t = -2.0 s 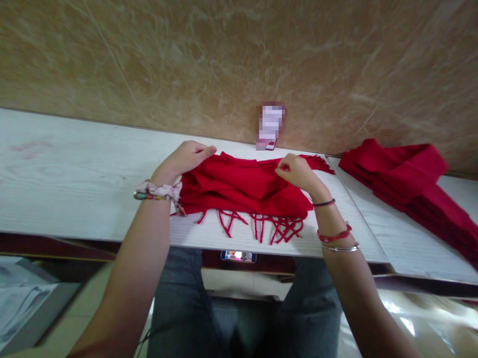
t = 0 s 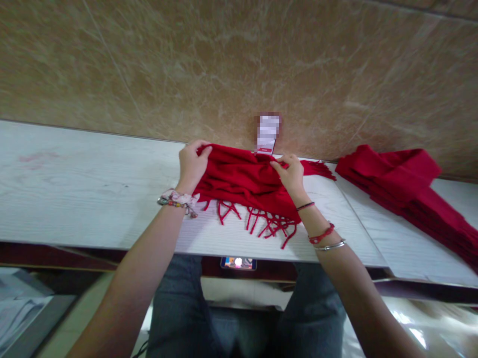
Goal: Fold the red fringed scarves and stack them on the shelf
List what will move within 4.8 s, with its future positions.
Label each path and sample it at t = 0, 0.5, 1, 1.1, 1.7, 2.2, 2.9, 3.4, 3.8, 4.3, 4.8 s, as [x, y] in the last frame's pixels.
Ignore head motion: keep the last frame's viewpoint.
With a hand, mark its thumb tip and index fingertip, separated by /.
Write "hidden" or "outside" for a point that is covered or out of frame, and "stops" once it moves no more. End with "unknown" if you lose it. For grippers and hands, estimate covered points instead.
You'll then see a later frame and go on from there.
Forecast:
red fringed scarf: [243, 182] [247, 189] [247, 187] [246, 187] [246, 194] [246, 194] [247, 195] [246, 196] [246, 196] [254, 189] [251, 196]
left hand: [208, 147]/[210, 146] [208, 169]/[208, 169] [229, 167]/[231, 162] [224, 161]/[226, 157] [223, 163]/[213, 179] [238, 172]/[242, 166] [215, 167]/[212, 170] [229, 169]/[232, 160] [226, 164]/[229, 164] [207, 144]/[206, 149] [219, 156]/[220, 158]
right hand: [273, 161]/[274, 164] [276, 178]/[286, 186] [265, 173]/[267, 177] [268, 172]/[269, 176] [277, 188]/[286, 193] [265, 175]/[262, 174] [289, 173]/[286, 177] [277, 170]/[272, 173] [272, 181]/[265, 182] [298, 156]/[292, 158] [288, 163]/[282, 165]

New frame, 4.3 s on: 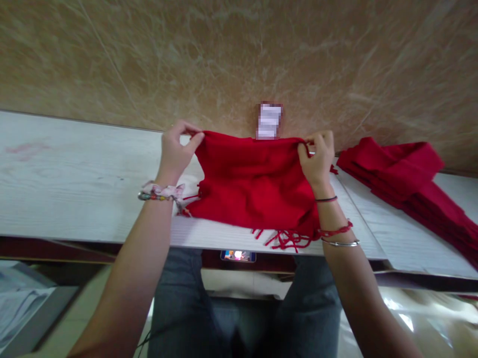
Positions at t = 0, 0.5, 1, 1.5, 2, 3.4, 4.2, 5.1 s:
red fringed scarf: [254, 183] [250, 190] [251, 191] [251, 176] [245, 182] [243, 185] [243, 184] [253, 176]
left hand: [205, 135]/[203, 141] [218, 149]/[218, 151] [233, 169]/[238, 159] [204, 137]/[206, 133] [207, 149]/[209, 151] [226, 162]/[229, 153] [210, 151]/[211, 159] [175, 129]/[177, 123]
right hand: [299, 149]/[293, 151] [289, 156]/[282, 158] [269, 175]/[267, 181] [321, 140]/[314, 141] [293, 162]/[291, 170] [264, 170]/[260, 174] [278, 161]/[276, 161] [329, 133]/[325, 136]

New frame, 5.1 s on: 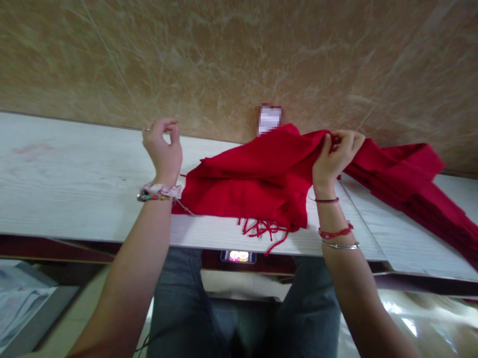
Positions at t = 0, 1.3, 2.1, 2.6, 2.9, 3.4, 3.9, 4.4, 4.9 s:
red fringed scarf: [252, 177] [243, 176] [249, 192] [245, 191] [245, 189] [251, 182] [244, 195] [249, 184] [241, 192]
left hand: [176, 130]/[178, 124] [185, 134]/[190, 137] [253, 161]/[258, 160] [212, 169]/[219, 171] [210, 152]/[218, 150] [220, 141]/[230, 137] [222, 156]/[224, 162] [214, 138]/[219, 137] [208, 145]/[205, 154]
right hand: [328, 134]/[324, 138] [318, 144]/[308, 143] [277, 177]/[276, 181] [290, 179]/[291, 182] [290, 160]/[288, 155] [299, 149]/[293, 146] [274, 168]/[273, 172] [303, 143]/[298, 148] [274, 169]/[275, 176]

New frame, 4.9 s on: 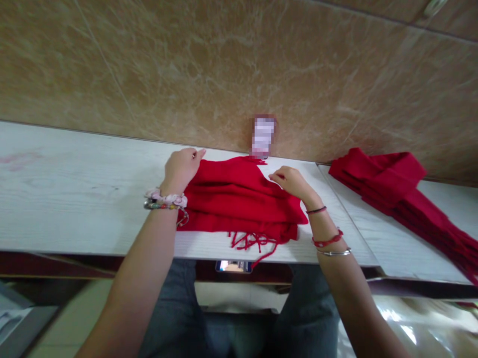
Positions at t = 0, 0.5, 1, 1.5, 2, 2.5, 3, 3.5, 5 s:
red fringed scarf: [238, 200] [239, 192] [237, 200] [239, 193] [237, 198] [248, 190] [241, 202] [240, 193] [194, 195]
left hand: [204, 154]/[202, 162] [211, 149]/[215, 143] [214, 162]/[209, 161] [201, 149]/[206, 146] [209, 165]/[209, 167] [212, 147]/[216, 147] [231, 175]/[233, 168] [198, 143]/[202, 137] [179, 172]/[178, 157]
right hand: [269, 176]/[271, 184] [285, 156]/[280, 157] [260, 179]/[259, 188] [275, 163]/[272, 163] [261, 183]/[258, 185] [299, 164]/[294, 170] [267, 183]/[263, 181] [283, 163]/[274, 159] [242, 168]/[243, 162]

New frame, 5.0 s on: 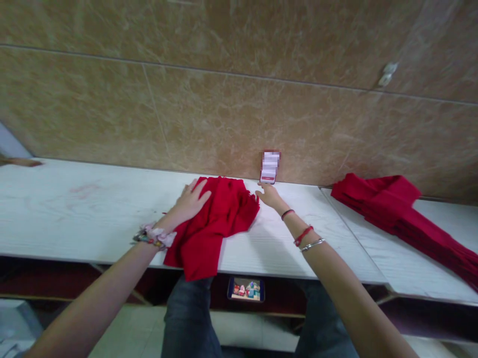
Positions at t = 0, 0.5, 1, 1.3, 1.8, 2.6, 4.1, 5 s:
red fringed scarf: [215, 217] [211, 207] [198, 210] [196, 211] [191, 212] [193, 212] [190, 213] [184, 212]
left hand: [205, 197]/[203, 185] [200, 199]/[197, 190] [173, 194]/[164, 186] [207, 205]/[203, 196] [244, 193]/[239, 186] [241, 198]/[233, 186] unknown
right hand: [255, 193]/[255, 188] [278, 202]/[275, 200] [319, 213]/[315, 205] [286, 206]/[286, 202] [275, 195]/[272, 186] [307, 177]/[308, 174] [293, 200]/[288, 198] [296, 194]/[293, 193]

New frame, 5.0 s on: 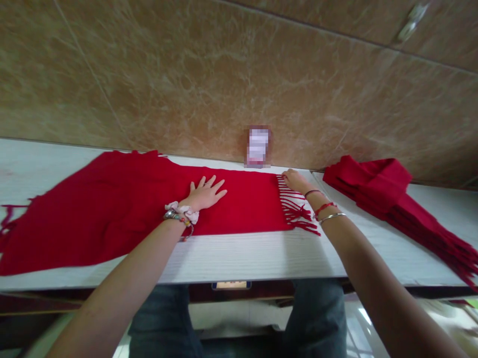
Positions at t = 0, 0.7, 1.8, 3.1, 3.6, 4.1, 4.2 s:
right hand: [286, 179]/[282, 178] [291, 217]/[281, 207] [288, 210]/[281, 212] [298, 227]/[289, 223] [280, 203]/[271, 201] [269, 204]/[266, 207] [270, 202]/[267, 206]

